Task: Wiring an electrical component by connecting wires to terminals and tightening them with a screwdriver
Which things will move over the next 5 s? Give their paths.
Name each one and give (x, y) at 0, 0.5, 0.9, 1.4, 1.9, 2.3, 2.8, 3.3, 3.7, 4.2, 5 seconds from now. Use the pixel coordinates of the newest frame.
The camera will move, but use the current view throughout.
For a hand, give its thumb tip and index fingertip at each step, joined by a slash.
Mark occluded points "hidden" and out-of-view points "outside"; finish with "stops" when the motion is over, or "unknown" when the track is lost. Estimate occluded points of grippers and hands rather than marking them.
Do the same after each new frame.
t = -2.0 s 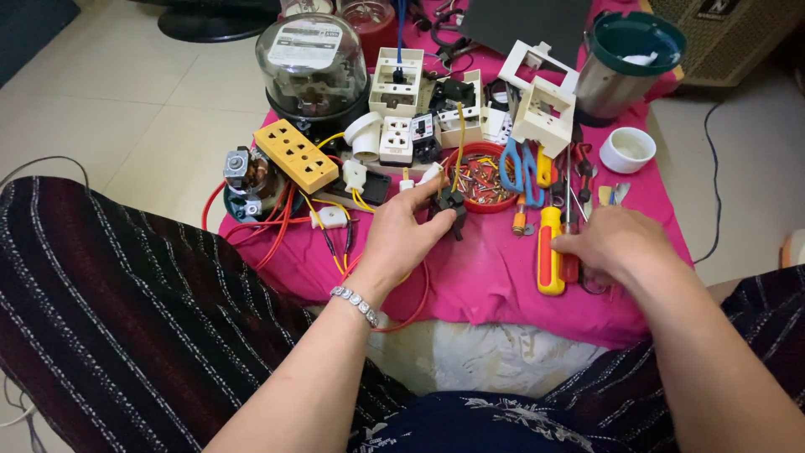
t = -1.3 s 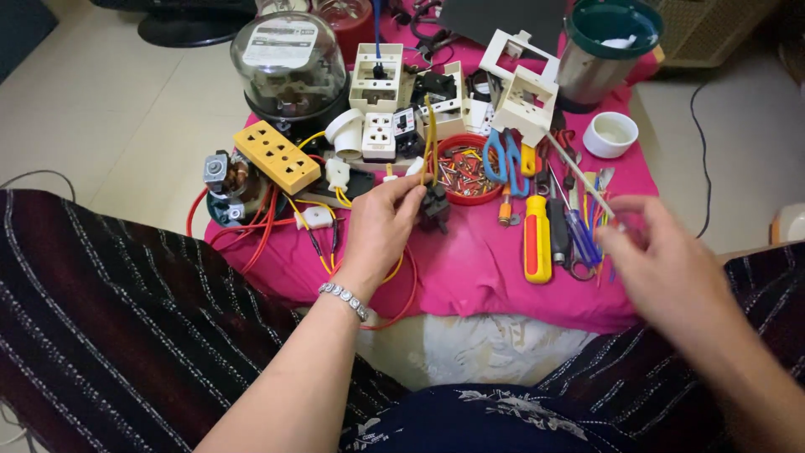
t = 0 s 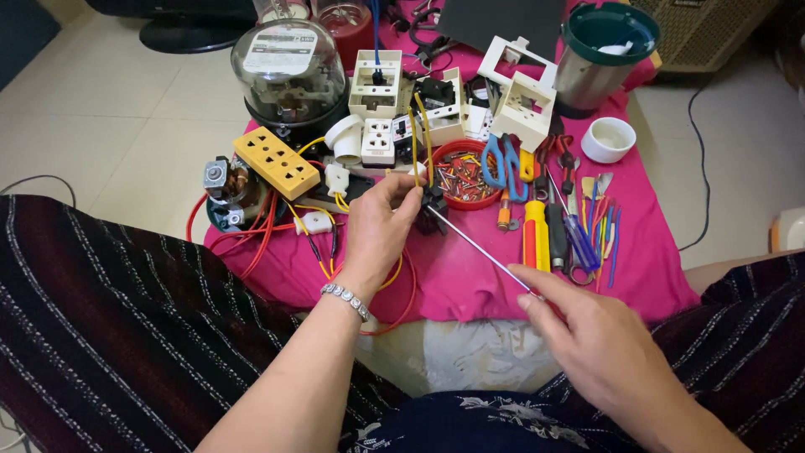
long red-handled screwdriver: (513, 276) (514, 276) (515, 278) (514, 275) (511, 282) (516, 279) (509, 291) (504, 296) (520, 281) (508, 288) (501, 294)
right hand: (530, 307)/(518, 278) (528, 300)/(520, 298) (523, 300)/(523, 299) (528, 296)/(525, 292) (531, 297)/(521, 297) (521, 308)/(527, 298) (520, 301)/(514, 304) (531, 303)/(511, 322) (534, 303)/(533, 303) (522, 305)/(502, 280) (508, 319)/(492, 279)

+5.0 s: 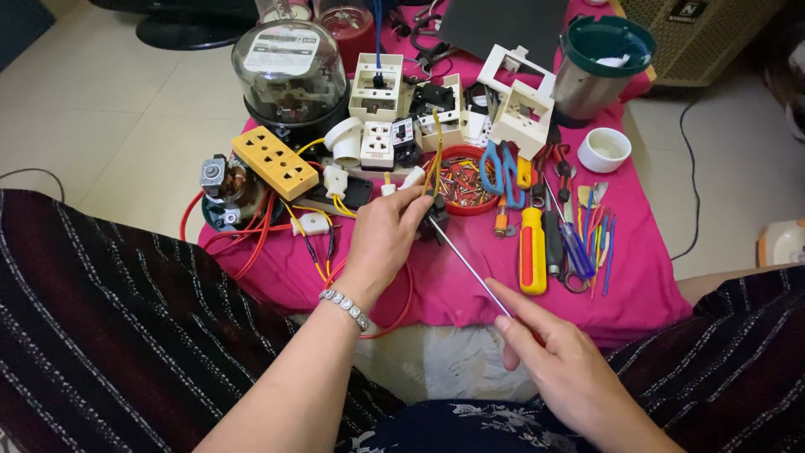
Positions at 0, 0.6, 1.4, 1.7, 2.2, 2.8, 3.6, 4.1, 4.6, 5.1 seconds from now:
black circuit breaker with yellow leads: (434, 216) (434, 218) (436, 218) (434, 218) (450, 226) (458, 234) (468, 191) (380, 170) (410, 185) (417, 190)
long red-handled screwdriver: (497, 302) (489, 301) (496, 304) (501, 298) (516, 232) (498, 214) (512, 193) (497, 232) (496, 280) (488, 286)
left hand: (425, 202)/(424, 194) (424, 201)/(424, 195) (426, 203)/(427, 196) (422, 197)/(419, 194) (428, 187)/(446, 186) (446, 191)/(443, 189) (483, 211)/(463, 168) (362, 155)/(388, 164) (387, 173)/(412, 173) (391, 176)/(421, 171)
right hand: (503, 328)/(487, 288) (505, 322)/(480, 290) (521, 314)/(484, 290) (525, 314)/(489, 292) (486, 245)/(494, 246) (464, 221)/(486, 235) (497, 179)/(496, 207) (512, 264)/(502, 226) (516, 313)/(503, 288) (507, 302)/(479, 294)

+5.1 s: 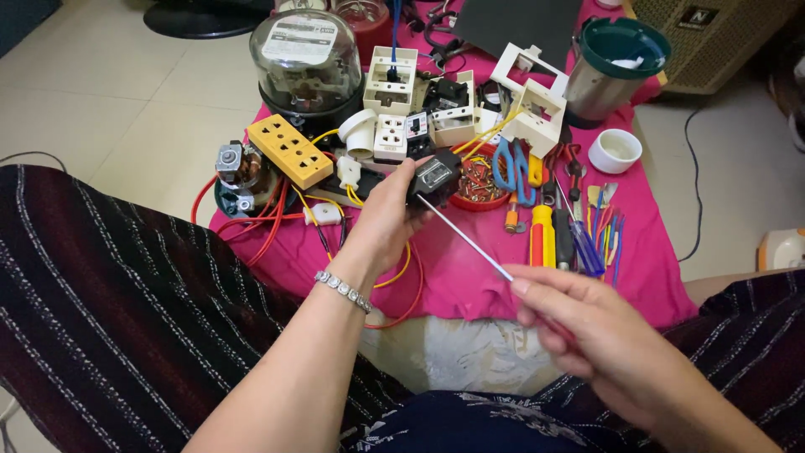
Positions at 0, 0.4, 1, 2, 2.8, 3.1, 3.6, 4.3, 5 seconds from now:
black circuit breaker with yellow leads: (434, 177) (431, 175) (418, 163) (414, 164) (409, 163) (411, 163) (412, 164) (388, 159) (383, 144)
long red-handled screwdriver: (504, 273) (491, 275) (486, 254) (483, 257) (481, 251) (481, 259) (484, 258) (487, 251) (518, 227)
left hand: (410, 162)/(438, 159) (414, 165)/(433, 159) (396, 153)/(417, 145) (392, 154)/(412, 148) (387, 153)/(406, 143) (389, 154)/(406, 143) (387, 156)/(407, 147) (363, 158)/(393, 159) (354, 141)/(378, 155)
right hand: (524, 289)/(494, 281) (496, 301)/(477, 273) (494, 292)/(494, 246) (494, 295)/(483, 258) (496, 287)/(486, 254) (505, 281)/(488, 271) (494, 286)/(490, 261) (507, 287)/(499, 261) (524, 256)/(522, 238)

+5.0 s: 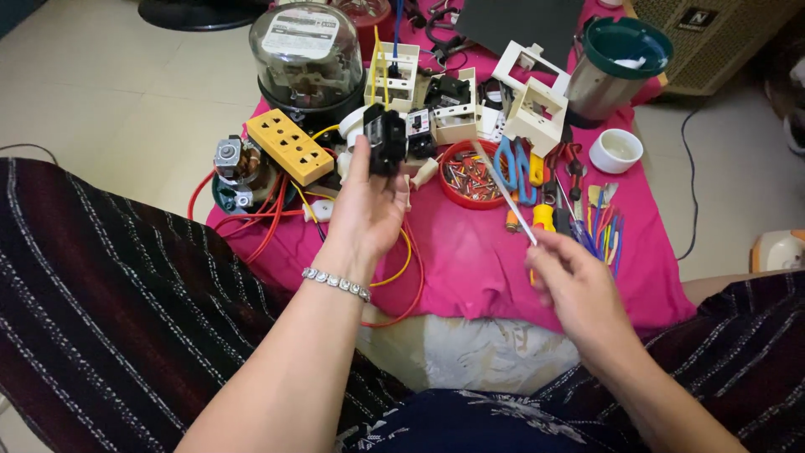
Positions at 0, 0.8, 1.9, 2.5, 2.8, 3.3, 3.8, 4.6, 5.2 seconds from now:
black circuit breaker with yellow leads: (385, 140) (426, 149) (451, 180) (451, 173) (450, 171) (443, 166) (446, 162) (454, 161) (436, 160)
long red-handled screwdriver: (523, 224) (483, 164) (483, 164) (483, 164) (483, 164) (483, 164) (483, 164) (483, 164) (473, 175)
short yellow wire: hidden hidden (604, 245) (614, 193) (549, 231) (494, 248) (494, 242) (484, 246) (451, 245)
left hand: (357, 137)/(380, 151) (405, 138)/(424, 148) (438, 174)/(448, 176) (435, 168)/(447, 172) (433, 162)/(425, 155) (431, 145)/(420, 152) (433, 145)/(418, 148) (447, 151)/(435, 148) (432, 152)/(410, 137)
right hand: (528, 254)/(525, 236) (494, 209)/(512, 182) (589, 217)/(603, 230) (635, 172)/(632, 176) (530, 192)/(521, 195) (473, 223)/(474, 210) (469, 210)/(473, 202) (468, 212)/(488, 203) (475, 195)/(488, 202)

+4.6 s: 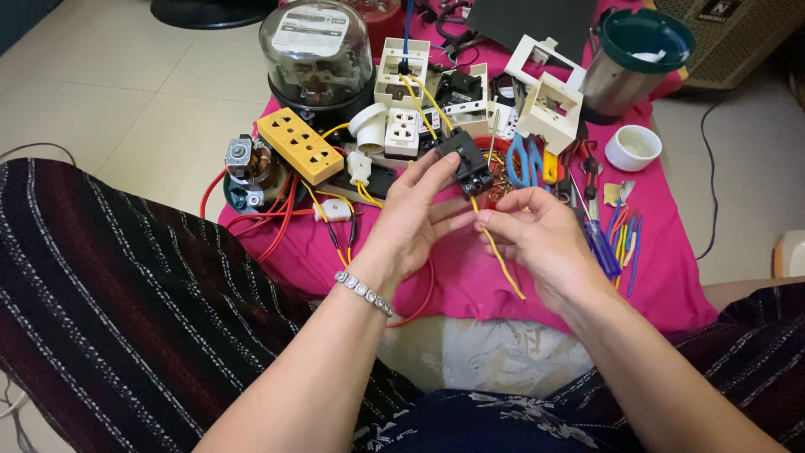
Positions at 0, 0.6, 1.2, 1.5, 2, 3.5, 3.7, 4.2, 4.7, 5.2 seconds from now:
black circuit breaker with yellow leads: (465, 162) (447, 161) (444, 181) (465, 218) (472, 226) (482, 226) stops
long red-handled screwdriver: (491, 154) (485, 177) (553, 184) (627, 177) (564, 283) (565, 336) (571, 330) (560, 326) (540, 321) (543, 325)
short yellow wire: (496, 249) (462, 248) (413, 262) hidden hidden (447, 227) (448, 229) (450, 232) hidden hidden
left hand: (458, 152)/(445, 148) (443, 153)/(420, 137) (452, 190)/(433, 151) (460, 235)/(473, 189) (468, 244)/(477, 209) (441, 229)/(446, 224) (442, 232)/(445, 227) stops
right hand: (480, 214)/(500, 204) (487, 196)/(500, 203) (554, 200)/(543, 185) (603, 185)/(601, 196) (555, 310)/(543, 322) (560, 368)/(559, 334) (565, 360)/(561, 333) (559, 351)/(553, 331) (553, 337)/(537, 324) (545, 339)/(546, 343)

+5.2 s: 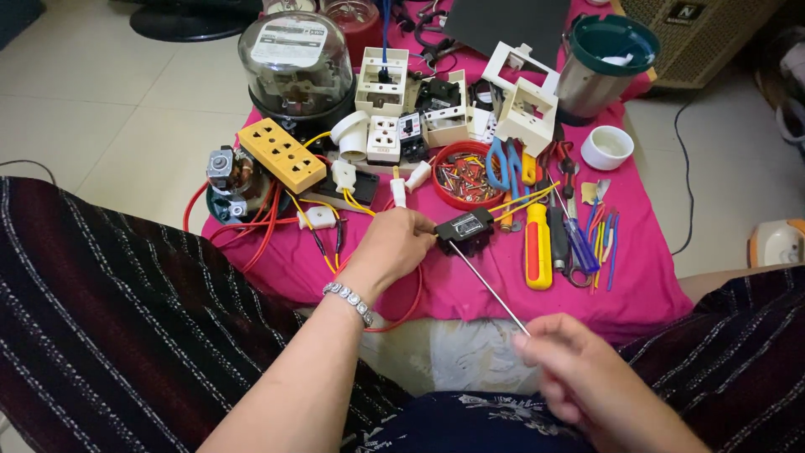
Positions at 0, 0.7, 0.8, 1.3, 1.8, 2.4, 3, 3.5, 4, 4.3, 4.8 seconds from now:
long red-handled screwdriver: (518, 323) (516, 325) (517, 338) (518, 330) (521, 326) (515, 331) (514, 324) (562, 283) (631, 204) (627, 208) (649, 186)
left hand: (427, 241)/(430, 232) (427, 241)/(428, 235) (427, 240)/(430, 234) (430, 241)/(429, 234) (429, 241)/(429, 234) (425, 244)/(429, 237) (427, 243)/(429, 236) (421, 234)/(425, 232) (422, 226)/(427, 218) (425, 227)/(430, 213) (427, 236)/(437, 209)
right hand: (526, 338)/(527, 343) (536, 341)/(517, 350) (534, 330)/(498, 341) (534, 338)/(508, 333) (526, 352)/(514, 322) (537, 328)/(493, 321) (532, 336)/(489, 316) (548, 303)/(561, 330) (613, 217)/(622, 227) (604, 223)/(617, 233) (622, 201)/(622, 212)

